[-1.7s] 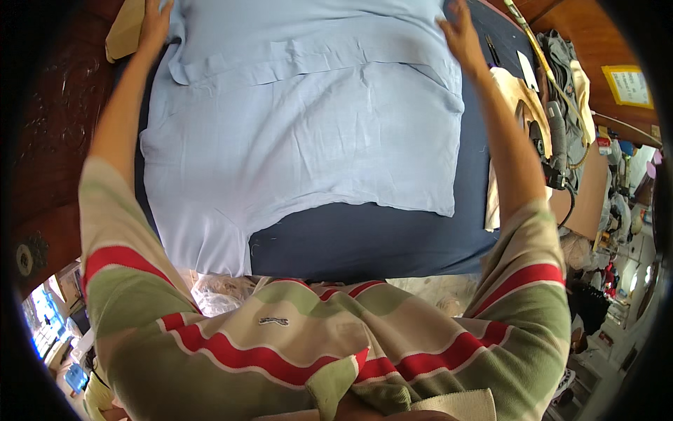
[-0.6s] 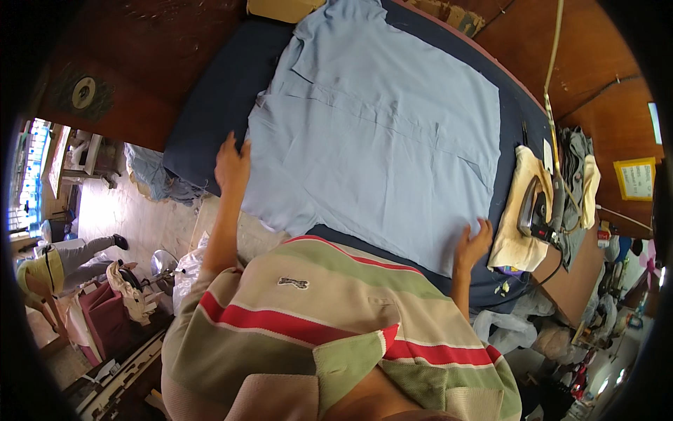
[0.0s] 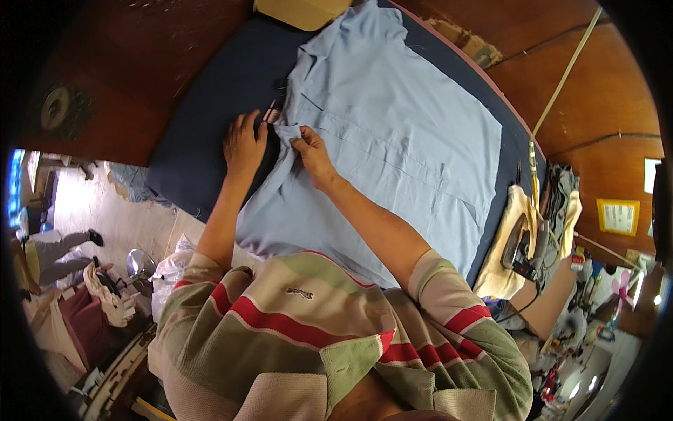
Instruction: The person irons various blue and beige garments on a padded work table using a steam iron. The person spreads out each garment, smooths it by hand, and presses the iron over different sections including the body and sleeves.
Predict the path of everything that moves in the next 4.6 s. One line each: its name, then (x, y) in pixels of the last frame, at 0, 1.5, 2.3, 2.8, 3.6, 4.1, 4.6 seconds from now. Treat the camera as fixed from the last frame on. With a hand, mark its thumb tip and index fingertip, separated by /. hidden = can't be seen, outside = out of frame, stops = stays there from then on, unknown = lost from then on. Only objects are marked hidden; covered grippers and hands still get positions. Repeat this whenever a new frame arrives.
light blue short-sleeved shirt: (384, 153) (421, 184) (390, 207) (384, 205) (400, 224) (424, 236) (424, 236)
white card tag: (270, 116) (221, 89) stops
left hand: (260, 125)/(258, 115) (233, 104)/(219, 105) (233, 194)/(221, 198) (233, 124)/(220, 121) (259, 123)/(244, 107) (307, 256)/(307, 246) (301, 262)/(310, 257)
right hand: (290, 140)/(286, 131) (489, 193)/(499, 189) (461, 277)/(466, 276) (465, 218)/(475, 207) (465, 222)/(478, 208) (440, 272)/(458, 257) (520, 242)/(536, 238)

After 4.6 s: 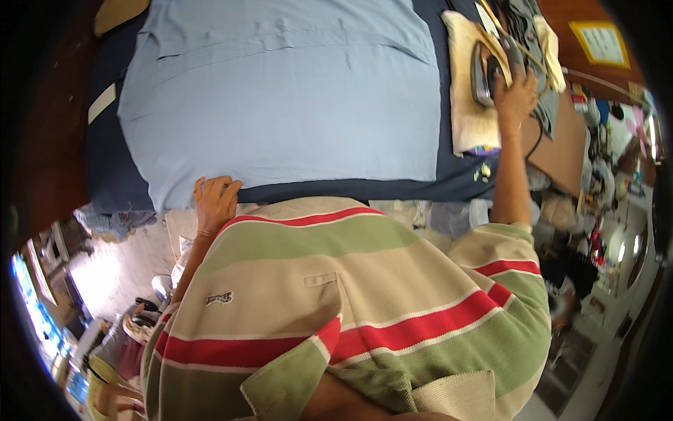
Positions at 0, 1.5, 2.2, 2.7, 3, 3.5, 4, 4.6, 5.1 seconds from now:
light blue short-sleeved shirt: (284, 79) (222, 97) (204, 105) (207, 114) (233, 114) (207, 91) (247, 80) (267, 77) (279, 75)
steam iron: (496, 74) (149, 112) (142, 124) (140, 144) (175, 146) (247, 132) (159, 98) (138, 110) (132, 111)
left hand: (235, 194)/(239, 185) (138, 120)/(131, 120) (149, 150)/(139, 153) (152, 163)/(143, 166) (150, 161)/(141, 166) (142, 120)/(130, 112) (132, 106)/(128, 103) (125, 111)/(124, 112) (150, 155)/(148, 158)
right hand: (491, 79)/(510, 69) (122, 110)/(143, 82) (118, 125)/(131, 93) (122, 150)/(132, 114) (156, 145)/(171, 111) (229, 115)/(243, 85) (135, 91)/(156, 64) (119, 105)/(137, 76) (112, 113)/(127, 84)

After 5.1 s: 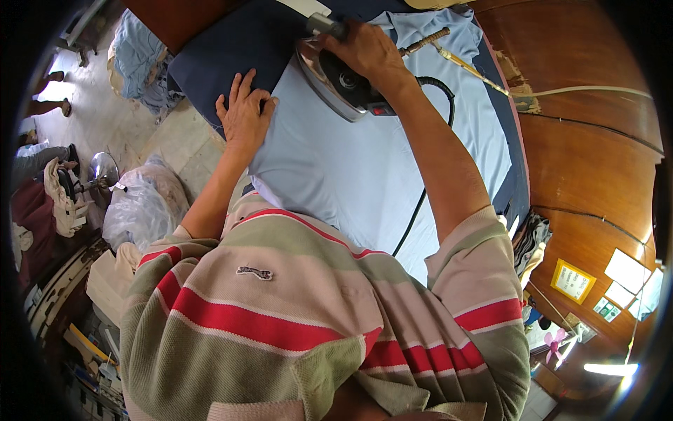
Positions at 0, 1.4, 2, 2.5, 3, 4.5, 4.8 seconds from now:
steam iron: (339, 76) (367, 201) (379, 218) (400, 209) (411, 167) (376, 124) (395, 133)
left hand: (273, 102)/(265, 100) (317, 206)/(321, 198) (334, 215)/(342, 201) (333, 206)/(342, 180) (312, 76)/(321, 54) (300, 74)/(310, 51) (298, 70)/(310, 49)
right hand: (319, 43)/(346, 40) (365, 188)/(380, 166) (389, 209)/(400, 193) (404, 207)/(410, 183) (414, 141)/(427, 131) (373, 96)/(389, 83) (395, 111)/(410, 99)

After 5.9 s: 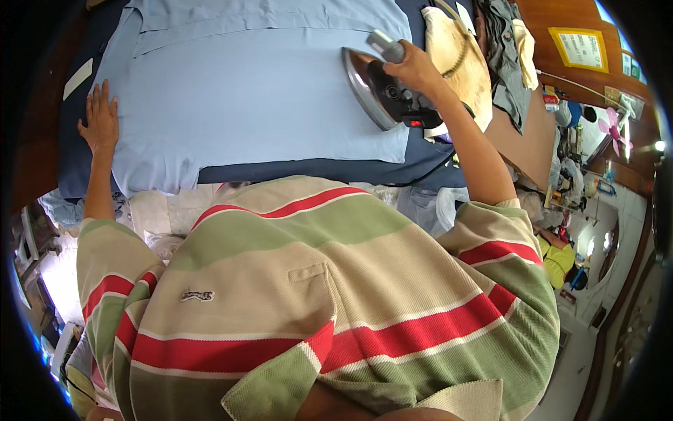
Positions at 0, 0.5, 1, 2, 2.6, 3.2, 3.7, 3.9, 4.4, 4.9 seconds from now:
steam iron: (383, 89) (405, 137) (409, 136) (348, 67) (286, 135) (398, 122) (372, 93) (310, 78) (302, 93) (322, 74)
left hand: (113, 100)/(108, 80) (307, 100)/(317, 79) (398, 66)/(411, 61) (373, 185)/(390, 170) (312, 199)/(324, 193) (209, 148)/(194, 127) (213, 148)/(198, 127) (212, 151)/(198, 129) (154, 135)/(140, 118) (107, 115)/(98, 117)
right hand: (384, 63)/(392, 50) (416, 116)/(427, 110) (420, 116)/(433, 112) (339, 44)/(349, 33) (263, 137)/(257, 110) (400, 101)/(410, 90) (367, 72)/(374, 55) (291, 57)/(299, 37) (294, 80)/(298, 53) (316, 55)/(327, 38)

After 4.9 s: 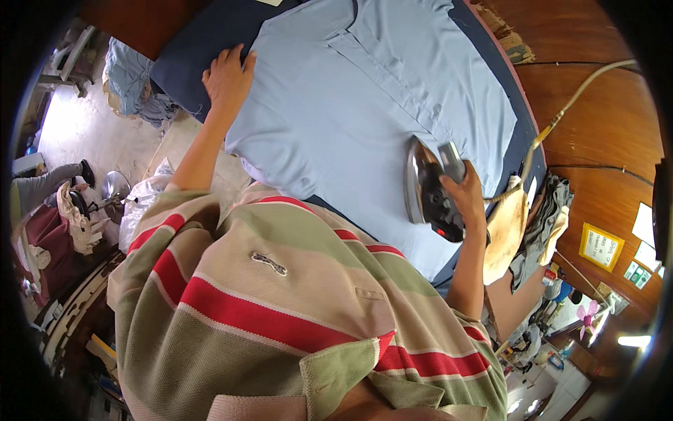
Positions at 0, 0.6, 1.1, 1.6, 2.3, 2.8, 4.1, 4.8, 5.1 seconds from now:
light blue short-sleeved shirt: (373, 116) (368, 121) (359, 109) (342, 87) (355, 83) (363, 110) (383, 122) (377, 137) (377, 137)
steam iron: (434, 189) (334, 67) (305, 46) (285, 41) (323, 27) (325, 57) (371, 84) (345, 157) (386, 201)
left hand: (254, 55)/(242, 45) (264, 28)/(258, 28) (256, 33)/(252, 26) (241, 87)/(229, 71) (264, 29)/(259, 28) (259, 25)/(254, 26) (314, 37)/(318, 28) (259, 47)/(270, 26) (257, 41)/(270, 21)
right hand: (443, 177)/(453, 165) (320, 39)/(348, 43) (289, 25)/(317, 26) (260, 25)/(284, 21) (306, 0)/(332, 4) (309, 38)/(329, 33) (359, 46)/(377, 43) (332, 152)/(346, 134) (380, 206)/(385, 184)

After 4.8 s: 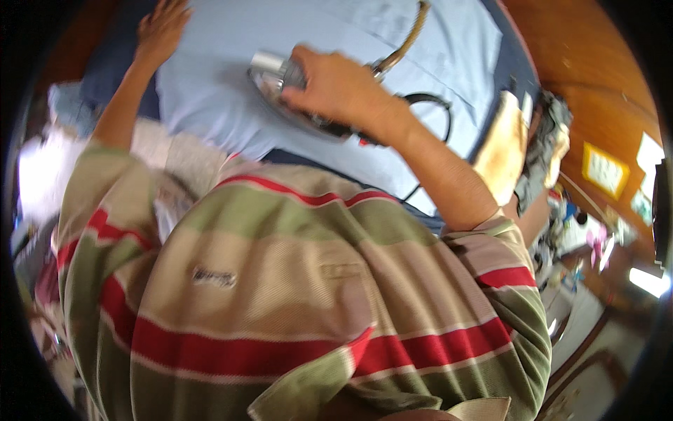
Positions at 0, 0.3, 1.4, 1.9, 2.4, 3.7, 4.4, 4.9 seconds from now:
light blue short-sleeved shirt: (331, 68) (331, 68) (359, 44) (348, 47) (341, 39) (312, 8) (338, 50) (345, 47)
steam iron: (300, 97) (365, 139) (510, 164) stops
left hand: (190, 12)/outside (185, 8)/outside (171, 21)/(162, 27) (167, 76)/(158, 82) (149, 81)/(145, 77) (169, 17)/(163, 18) outside outside
right hand: (283, 95)/(299, 71) (358, 145)/(361, 118) (528, 153)/(533, 154) (441, 172)/(448, 176) (449, 181)/(449, 187) outside (463, 91)/(474, 84) (468, 107)/(478, 96)

